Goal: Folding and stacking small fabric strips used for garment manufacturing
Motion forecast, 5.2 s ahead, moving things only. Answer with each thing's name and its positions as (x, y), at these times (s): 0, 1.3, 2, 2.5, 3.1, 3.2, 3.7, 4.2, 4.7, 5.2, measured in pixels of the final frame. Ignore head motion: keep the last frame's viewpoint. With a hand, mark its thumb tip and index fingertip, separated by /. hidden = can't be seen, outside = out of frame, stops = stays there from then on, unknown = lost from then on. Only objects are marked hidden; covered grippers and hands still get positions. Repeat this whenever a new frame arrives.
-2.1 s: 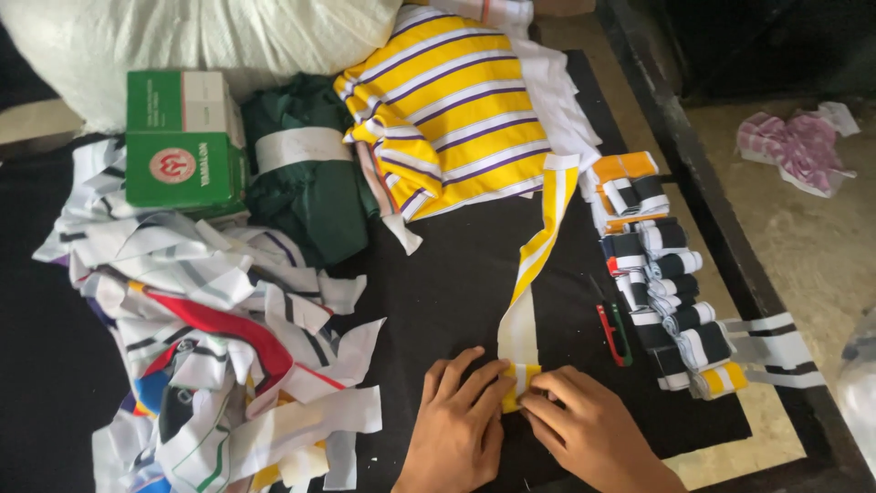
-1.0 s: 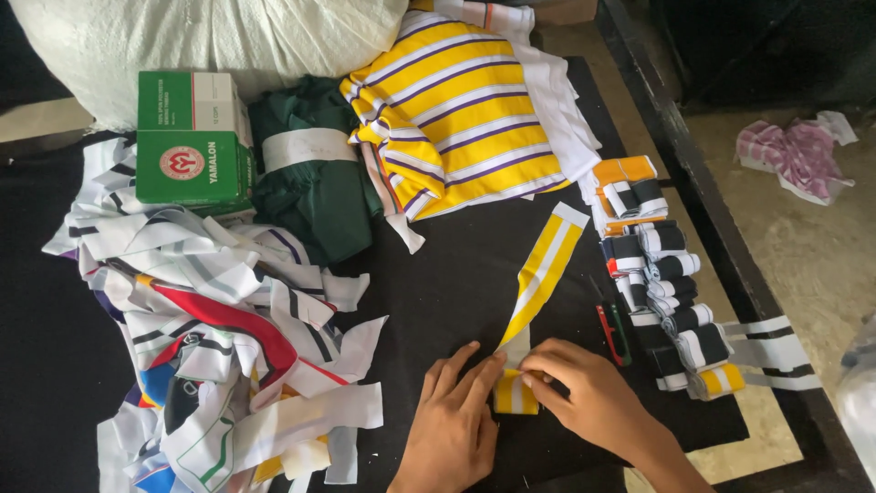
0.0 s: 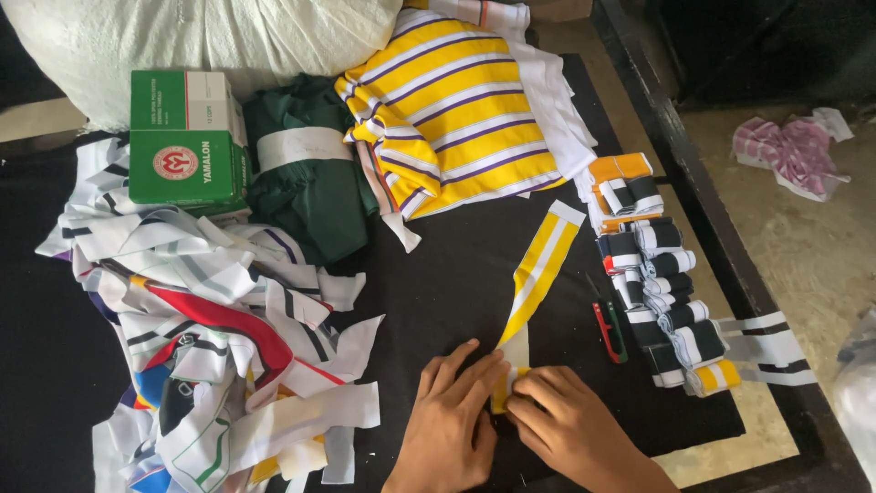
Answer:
yellow and white striped fabric strip: (519, 325) (512, 345) (512, 344) (513, 349) (510, 369) (509, 368) (511, 361) (509, 368) (505, 361) (500, 359)
left hand: (484, 416)/(506, 362) (487, 401)/(503, 353) (490, 397)/(503, 354) (497, 398)/(508, 356) (494, 397)/(505, 355) (491, 396)/(504, 353) (490, 394)/(504, 349) (491, 391)/(497, 348) (490, 394)/(501, 361) (469, 394)/(472, 379)
right hand: (513, 415)/(510, 408) (511, 398)/(506, 392) (497, 424)/(499, 408) (493, 444)/(500, 440) (505, 441)/(504, 435) (505, 421)/(504, 415) (503, 384)/(497, 369) (543, 361)/(538, 330) (534, 313)/(529, 276) (529, 407)/(518, 383)

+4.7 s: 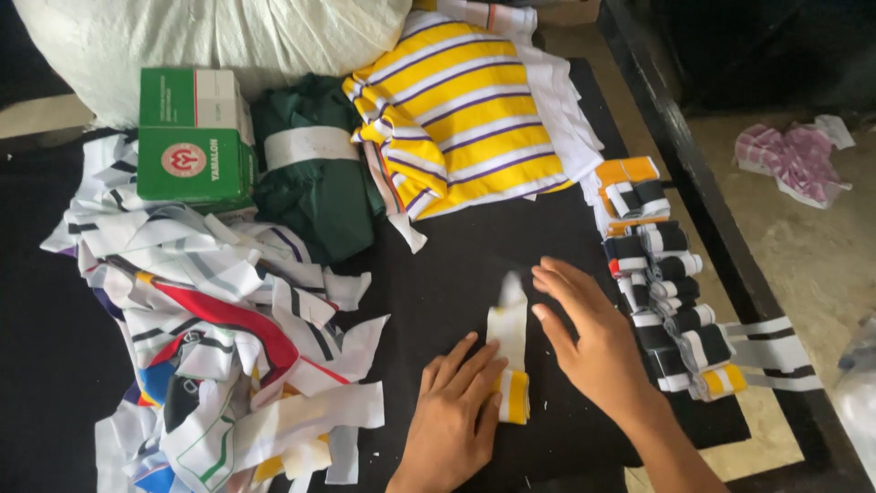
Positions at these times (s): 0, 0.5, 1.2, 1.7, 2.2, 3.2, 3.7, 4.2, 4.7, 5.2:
left hand: (495, 392)/(505, 359) (472, 392)/(476, 377) (483, 387)/(485, 371) (493, 415)/(490, 404) (486, 413)/(489, 373) (454, 395)/(487, 371) (461, 386)/(481, 370) (482, 375)/(481, 371) (480, 400)/(481, 394) (485, 393)/(485, 372)
right hand: (539, 311)/(535, 275) (532, 406)/(522, 381) (519, 391)/(516, 382) (520, 413)/(516, 415) (518, 399)/(514, 392) (504, 417)/(501, 405) (514, 374)/(507, 363) (522, 358)/(513, 343) (511, 402)/(503, 389) (521, 369)/(496, 352)

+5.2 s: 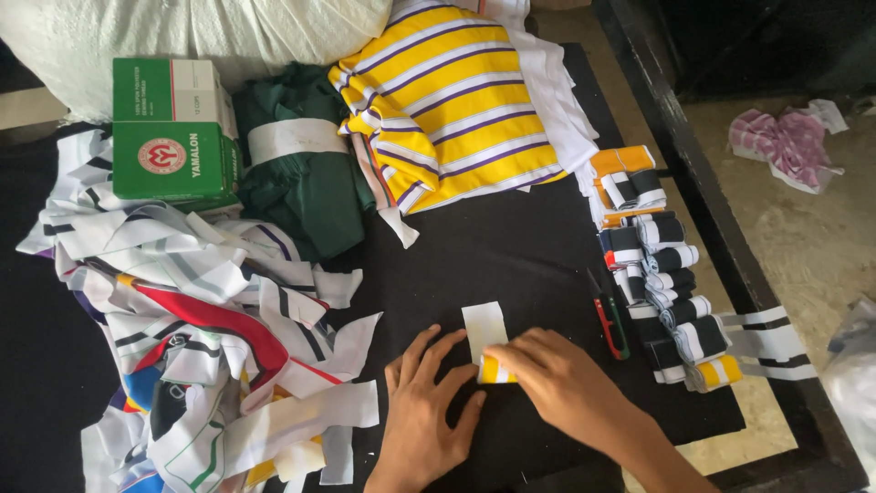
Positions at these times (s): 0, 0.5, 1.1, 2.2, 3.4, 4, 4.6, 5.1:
yellow and white striped fabric strip: (490, 356) (487, 350) (480, 340) (479, 323) (492, 371) (492, 349) stops
left hand: (480, 394)/(479, 372) (477, 373)/(469, 369) (469, 372)/(459, 339) (464, 372)/(465, 343) (459, 378)/(452, 345) (470, 378)/(474, 366) (482, 387)/(486, 362) (483, 392)/(489, 374)
right hand: (516, 368)/(490, 352) (498, 352)/(480, 331) (490, 337)/(473, 322) (490, 312)/(479, 298) (497, 354)/(489, 352) (503, 354)/(499, 342) (499, 345)/(498, 323) (499, 350)/(493, 316)

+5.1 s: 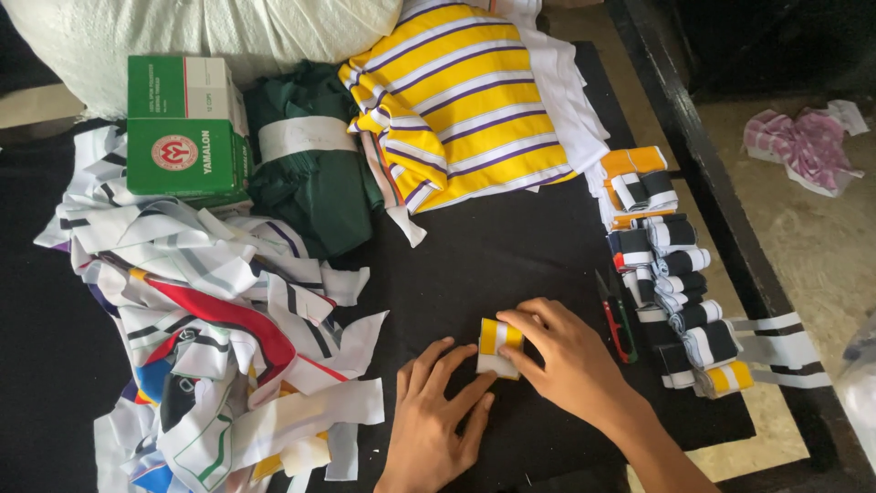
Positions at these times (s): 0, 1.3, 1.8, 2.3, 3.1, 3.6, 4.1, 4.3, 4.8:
yellow and white striped fabric strip: (500, 346) (505, 341) (501, 338) (499, 339) (502, 345) (498, 349) (496, 355) (498, 356) (497, 383)
left hand: (488, 392)/(495, 375) (513, 400)/(506, 345) (517, 407)/(509, 357) (491, 396)/(495, 359) (489, 390)/(497, 361) (479, 393)/(494, 365) (479, 391)/(487, 374) (477, 383)/(474, 361) (488, 391)/(485, 380)
right hand: (505, 350)/(500, 316) (531, 324)/(523, 325) (521, 347)/(517, 345) (514, 337)/(513, 313) (512, 350)/(509, 338) (511, 364)/(500, 350) (507, 365)/(502, 357) (506, 368)/(507, 344) (502, 389)/(500, 380)

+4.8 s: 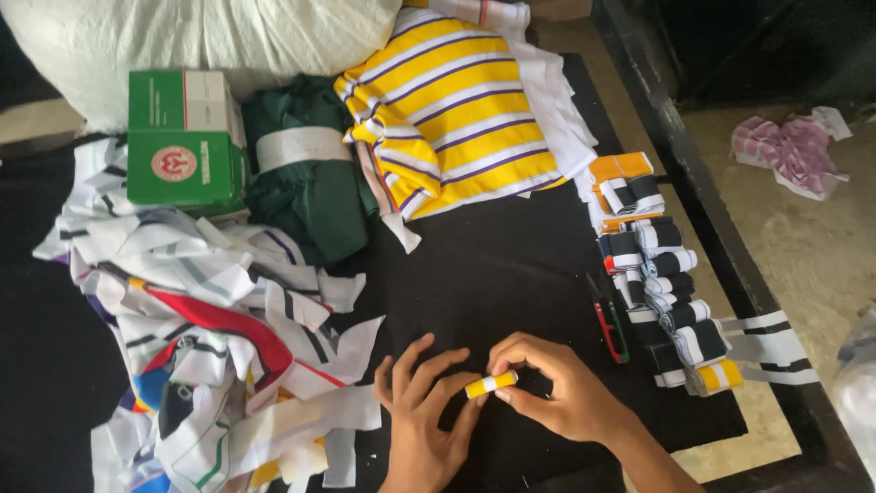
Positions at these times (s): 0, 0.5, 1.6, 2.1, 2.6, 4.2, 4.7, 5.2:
yellow and white striped fabric strip: (491, 383) (567, 380) (722, 413) stops
yellow striped fabric strip with white back: (304, 422) (304, 422) (304, 422) (304, 422) (304, 422) hidden (543, 428) (520, 350)
left hand: (483, 392)/(480, 382) (495, 400)/(490, 389) (492, 396)/(488, 391) (476, 400)/(476, 393) (326, 442)/(304, 475) unknown
right hand: (497, 389)/(495, 381) (579, 390)/(565, 374) (724, 413)/(741, 413) (742, 397)/(748, 396) (548, 408)/(536, 400) (533, 404)/(519, 398) (496, 403)/(472, 381) (556, 314)/(529, 286)

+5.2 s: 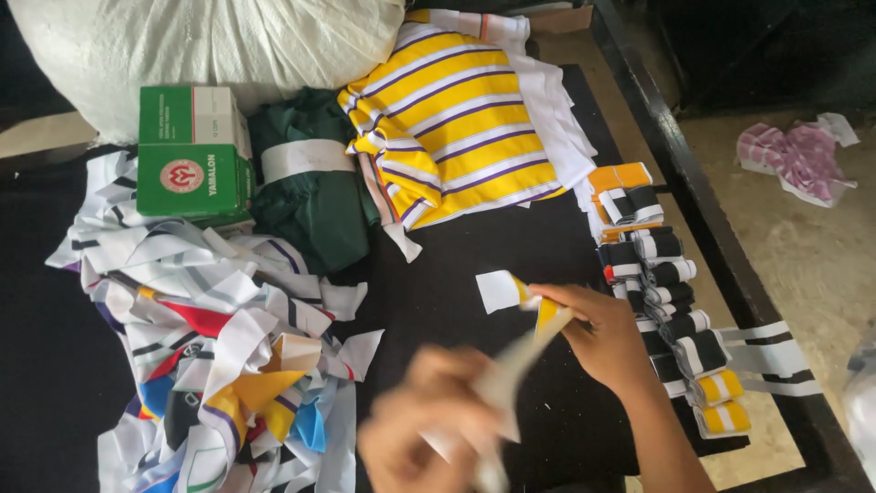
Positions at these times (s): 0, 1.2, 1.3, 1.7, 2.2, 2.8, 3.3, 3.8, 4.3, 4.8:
yellow striped fabric strip with white back: (517, 356) (505, 370) (508, 375) (525, 361) (533, 277) (520, 301) (524, 300) (520, 309) (532, 314) (532, 311)
left hand: (466, 426)/(497, 428) (509, 383)/(508, 381) (511, 385)/(516, 366) (528, 393)/(529, 378) (543, 397)/(547, 415) (519, 375)/(493, 401) (499, 376)/(498, 350) (499, 376)/(489, 343) (500, 384)/(509, 384) (506, 396)/(513, 381)
right hand: (556, 321)/(529, 294) (549, 359)/(542, 366) (536, 371)/(521, 392) (547, 332)/(519, 316) (547, 177)/(523, 165) (530, 292)/(526, 266) (507, 451)/(505, 428) outside (523, 448)/(525, 454) (532, 412)/(527, 403)

